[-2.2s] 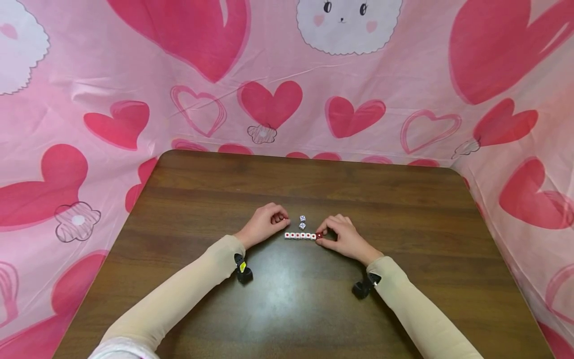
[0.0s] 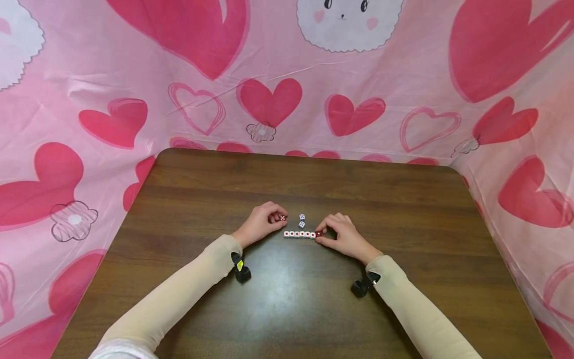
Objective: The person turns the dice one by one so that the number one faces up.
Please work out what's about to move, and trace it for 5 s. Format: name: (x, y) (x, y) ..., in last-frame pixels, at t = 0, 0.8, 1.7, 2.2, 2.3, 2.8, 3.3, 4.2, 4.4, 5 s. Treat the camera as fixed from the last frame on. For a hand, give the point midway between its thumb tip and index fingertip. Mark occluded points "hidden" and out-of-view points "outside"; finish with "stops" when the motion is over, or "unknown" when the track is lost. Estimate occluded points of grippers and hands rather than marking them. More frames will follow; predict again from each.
red die: (283, 217) (283, 218) (279, 229) (281, 233) (281, 232) (280, 227) stops
white die: (302, 216) (302, 216) (302, 216) (302, 216) (302, 216) (302, 216) (302, 216) (302, 216) (302, 216) (314, 211)
left hand: (287, 222) (287, 222) (282, 233) (285, 236) (285, 236) (284, 231) stops
right hand: (317, 239) (317, 239) (317, 239) (317, 239) (316, 239) (314, 236) (315, 224) (315, 224) (307, 217) (313, 214)

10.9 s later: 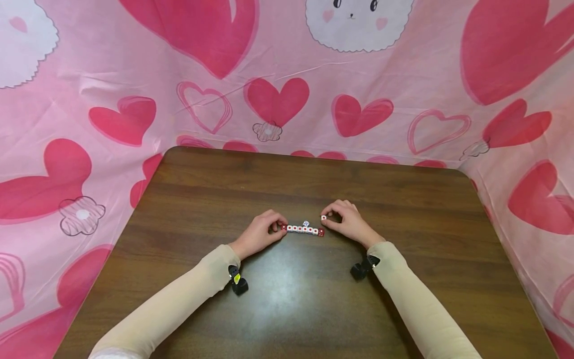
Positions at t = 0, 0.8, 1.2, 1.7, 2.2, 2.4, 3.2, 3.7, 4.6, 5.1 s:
white die: (324, 217) (329, 232) stops
white die: (306, 223) (306, 223) (306, 223) (306, 223) (307, 222) (299, 220) (275, 214) (272, 216) (267, 218) (266, 220)
left hand: (287, 231) (288, 232) (288, 232) (293, 223) (310, 224) (307, 223) (276, 219) (272, 221) (268, 223) (268, 224)
right hand: (323, 222) (327, 236) stops

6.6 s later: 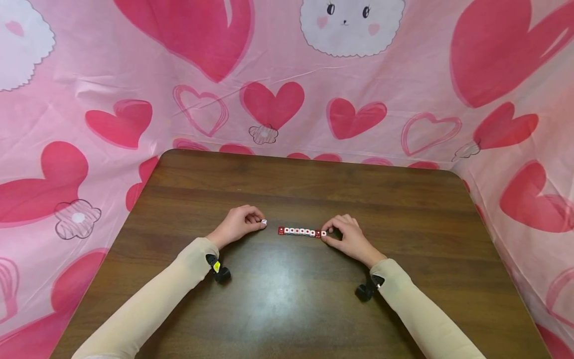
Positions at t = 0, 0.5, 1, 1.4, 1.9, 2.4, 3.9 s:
white die: (264, 221) (265, 222) (267, 222) (265, 221) (265, 221) (264, 220) (276, 229)
left hand: (263, 225) (264, 224) (264, 225) (266, 226) (265, 225) (264, 224) (276, 234)

